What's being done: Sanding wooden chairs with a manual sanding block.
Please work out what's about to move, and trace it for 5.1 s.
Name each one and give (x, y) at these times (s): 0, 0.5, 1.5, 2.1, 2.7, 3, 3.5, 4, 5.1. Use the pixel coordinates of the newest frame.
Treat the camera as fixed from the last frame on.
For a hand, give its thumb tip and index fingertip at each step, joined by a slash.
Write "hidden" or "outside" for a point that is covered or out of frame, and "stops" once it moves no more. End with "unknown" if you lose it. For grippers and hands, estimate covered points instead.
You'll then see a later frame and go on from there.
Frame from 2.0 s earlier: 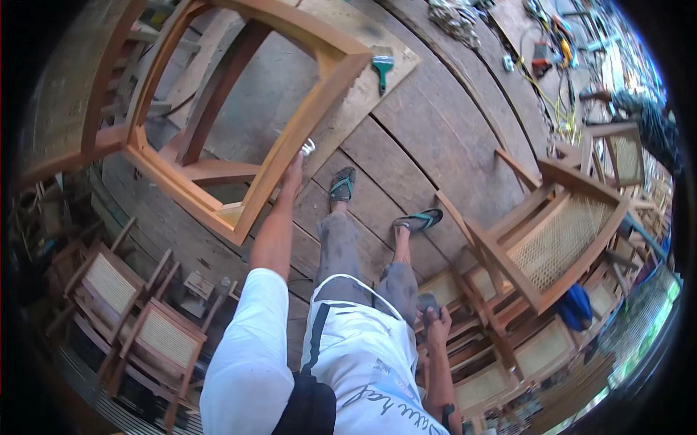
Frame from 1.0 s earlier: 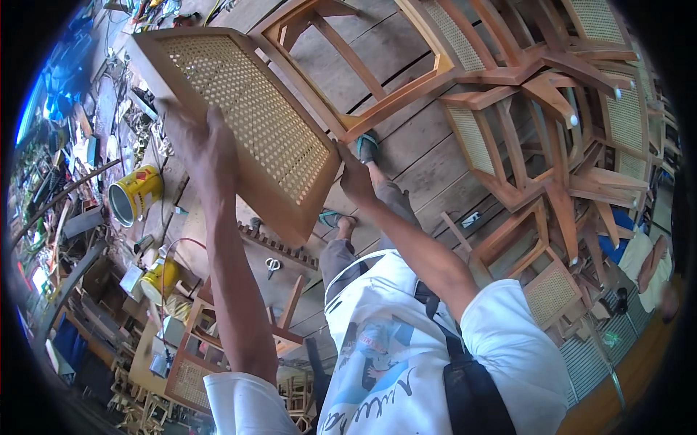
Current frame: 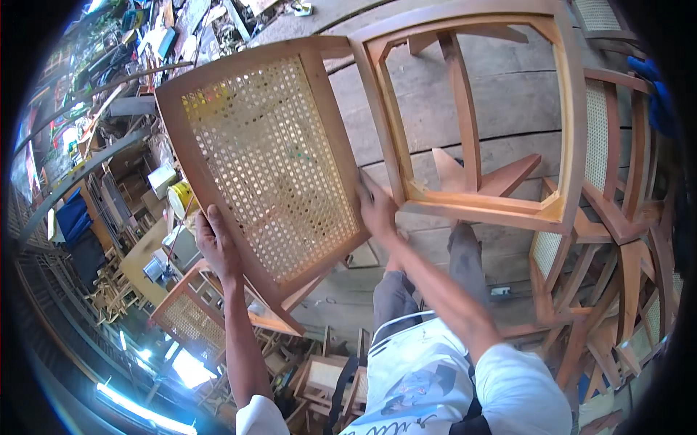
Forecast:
grey sanding block: (363, 185) (391, 196) (438, 296) (379, 264) (411, 268) (381, 277) (328, 346) (276, 253) (270, 243)
white-handled scissors: hidden hidden (304, 244) (310, 237) (313, 248) (341, 296) (303, 409) (480, 211) (430, 95)
wooden chair with cane backrest: (365, 141) (369, 139) (463, 134) (463, 134) (463, 134) (463, 134) (463, 134) (439, 136) (429, 135)
left hand: (209, 206)/(221, 217) (227, 205)/(221, 197) (321, 249)/(314, 246) (320, 240)/(320, 237) (328, 233)/(328, 236) (362, 283)/(367, 275) (333, 381)/(315, 333) (346, 250)/(286, 206) (353, 242)/(311, 214)
right hand: (360, 185)/(363, 166) (396, 204)/(391, 193) (435, 304)/(439, 297) (381, 270)/(388, 270) (419, 269)/(424, 267) (388, 280)/(392, 270) (337, 372)/(326, 355) (468, 207)/(478, 175) (416, 108)/(423, 96)

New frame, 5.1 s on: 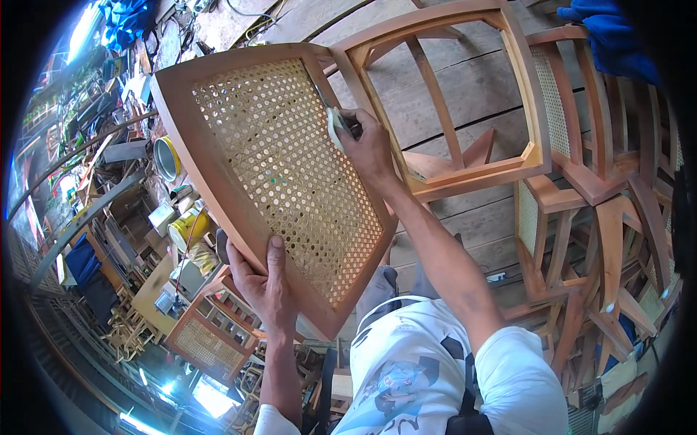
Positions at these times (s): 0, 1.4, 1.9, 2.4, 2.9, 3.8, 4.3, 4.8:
grey sanding block: (223, 246) (225, 244) hidden hidden hidden hidden (208, 257) (361, 380)
white-handled scissors: (331, 117) (378, 131) (439, 248) (402, 268) (321, 272) (288, 259) hidden hidden
wooden chair with cane backrest: (354, 147) (355, 155) (322, 174) (302, 173) (330, 172) (293, 231) (328, 222) (380, 314)
left hand: (275, 239)/(250, 224) (275, 235)/(252, 222) (195, 240)/(206, 237) (194, 234)/(206, 229) (263, 237)/(239, 209) (248, 251)/(217, 248) (268, 263)/(206, 245) (345, 375)/(343, 383)
right hand: (334, 128)/(341, 116) (383, 142)/(384, 127) (451, 251)/(446, 236) (420, 274)/(412, 258) (350, 273)/(346, 264) (297, 259)/(291, 256) (379, 268)/(387, 258) (345, 386)/(349, 354)

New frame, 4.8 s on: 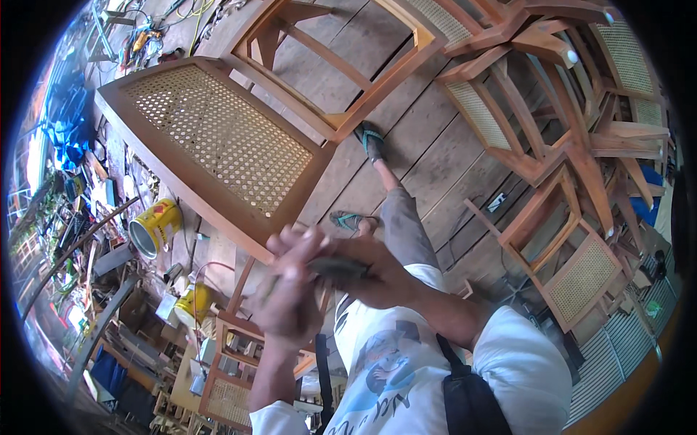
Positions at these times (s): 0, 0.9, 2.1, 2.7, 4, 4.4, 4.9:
grey sanding block: (335, 269) (318, 130) (123, 149) (289, 213) (137, 119) (256, 257) (227, 96)
wooden chair with cane backrest: (272, 109) (267, 121) (221, 124) (241, 130) (227, 114) (238, 116) (246, 104)
left hand: (314, 277)/(286, 248) (180, 192)/(152, 196) (162, 231)/(165, 217) (175, 207)/(166, 211) (179, 222)/(170, 226) (164, 243)/(174, 230) (180, 210)/(167, 211)
right hand: (326, 300)/(299, 231) (337, 153)/(320, 135) (129, 158)/(117, 150) (306, 234)/(284, 220) (142, 128)/(128, 120) (279, 267)/(252, 259) (231, 101)/(228, 91)

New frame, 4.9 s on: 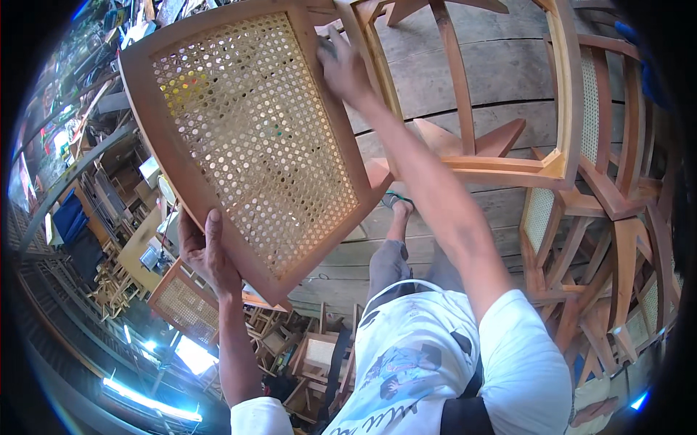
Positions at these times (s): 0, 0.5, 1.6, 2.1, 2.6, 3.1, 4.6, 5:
grey sanding block: (327, 43) (334, 15) (489, 193) (507, 189) (401, 183) (504, 157) (418, 8) (317, 68)
wooden chair with cane backrest: (354, 114) (363, 107) (384, 109) (327, 132) (312, 134) (310, 124) (296, 114) (275, 120)
left hand: (212, 212)/(192, 192) (220, 216)/(197, 198) (250, 163)/(260, 132) (217, 230)/(212, 213) (185, 228)/(189, 225) (178, 238)/(183, 234) (211, 268)/(200, 252) (216, 267)/(206, 253)
right hand: (329, 56)/(331, 36) (326, 17)/(320, 15) (495, 201)/(494, 183) (507, 197)/(511, 185) (398, 198)/(398, 178) (492, 173)/(503, 150) (417, 26)/outside (335, 80)/(312, 69)

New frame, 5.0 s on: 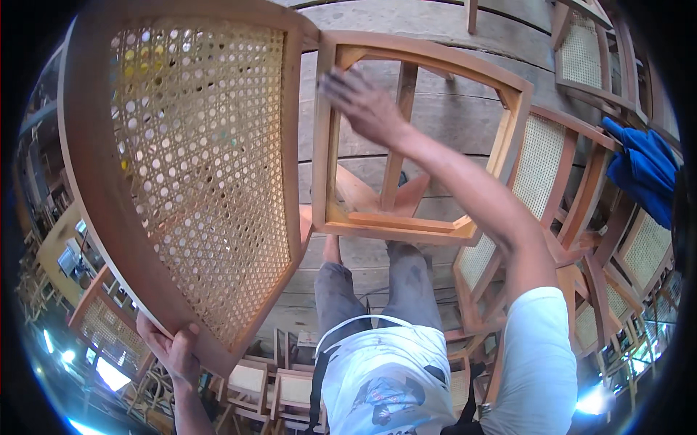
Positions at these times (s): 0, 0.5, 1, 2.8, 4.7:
grey sanding block: (330, 85) (329, 116) (316, 114) (489, 237) (520, 230)
wooden chair with cane backrest: (305, 147) (294, 178) (292, 199) (298, 163) (389, 131)
left hand: (186, 327)/(165, 302) (184, 326)/(163, 295) (163, 318)/(147, 285) (255, 295)/(246, 278) (207, 188)/(177, 183)
right hand: (345, 105)/(325, 84) (352, 137)/(324, 119) (335, 140)/(311, 122) (475, 250)/(489, 237) (487, 214)/(506, 213)

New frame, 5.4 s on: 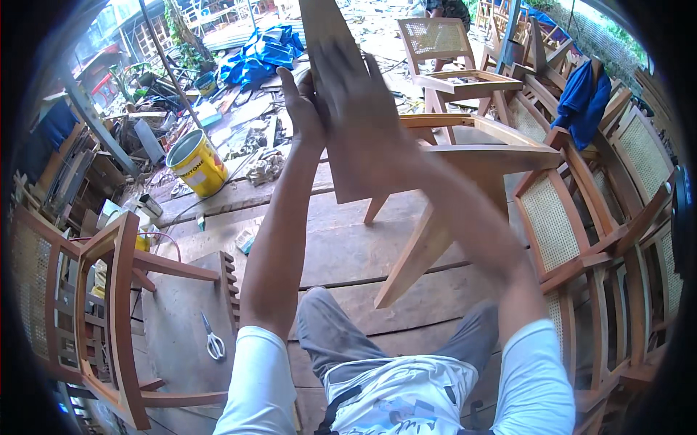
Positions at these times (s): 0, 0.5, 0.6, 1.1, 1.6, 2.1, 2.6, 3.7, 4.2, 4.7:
grey sanding block: (332, 57) (391, 154) (448, 153) (433, 206) (457, 173) (435, 225) (412, 211) (511, 292) (500, 207) (507, 221)
wooden chair with cane backrest: (408, 163) (411, 153) (407, 152) (403, 132) (400, 138) (393, 130) (327, 97) (380, 122) (386, 135) (372, 133)
left hand: (277, 68)/(327, 61) (327, 54)/(336, 63) (329, 51)/(333, 61) (330, 39)/(309, 57) (321, 54)/(305, 54) (331, 52)/(304, 45) outside/(190, 6) (281, 48)/(276, 53) (293, 54)/(281, 44) (276, 61)/(299, 64)
right hand: (329, 93)/(320, 54) (400, 189)/(390, 158) (441, 177)/(440, 148) (428, 223)/(428, 202) (441, 192)/(450, 168) (435, 228)/(434, 216) (406, 210)/(400, 199) (513, 289)/(514, 281) (497, 206)/(499, 195) (508, 216)/(509, 207)

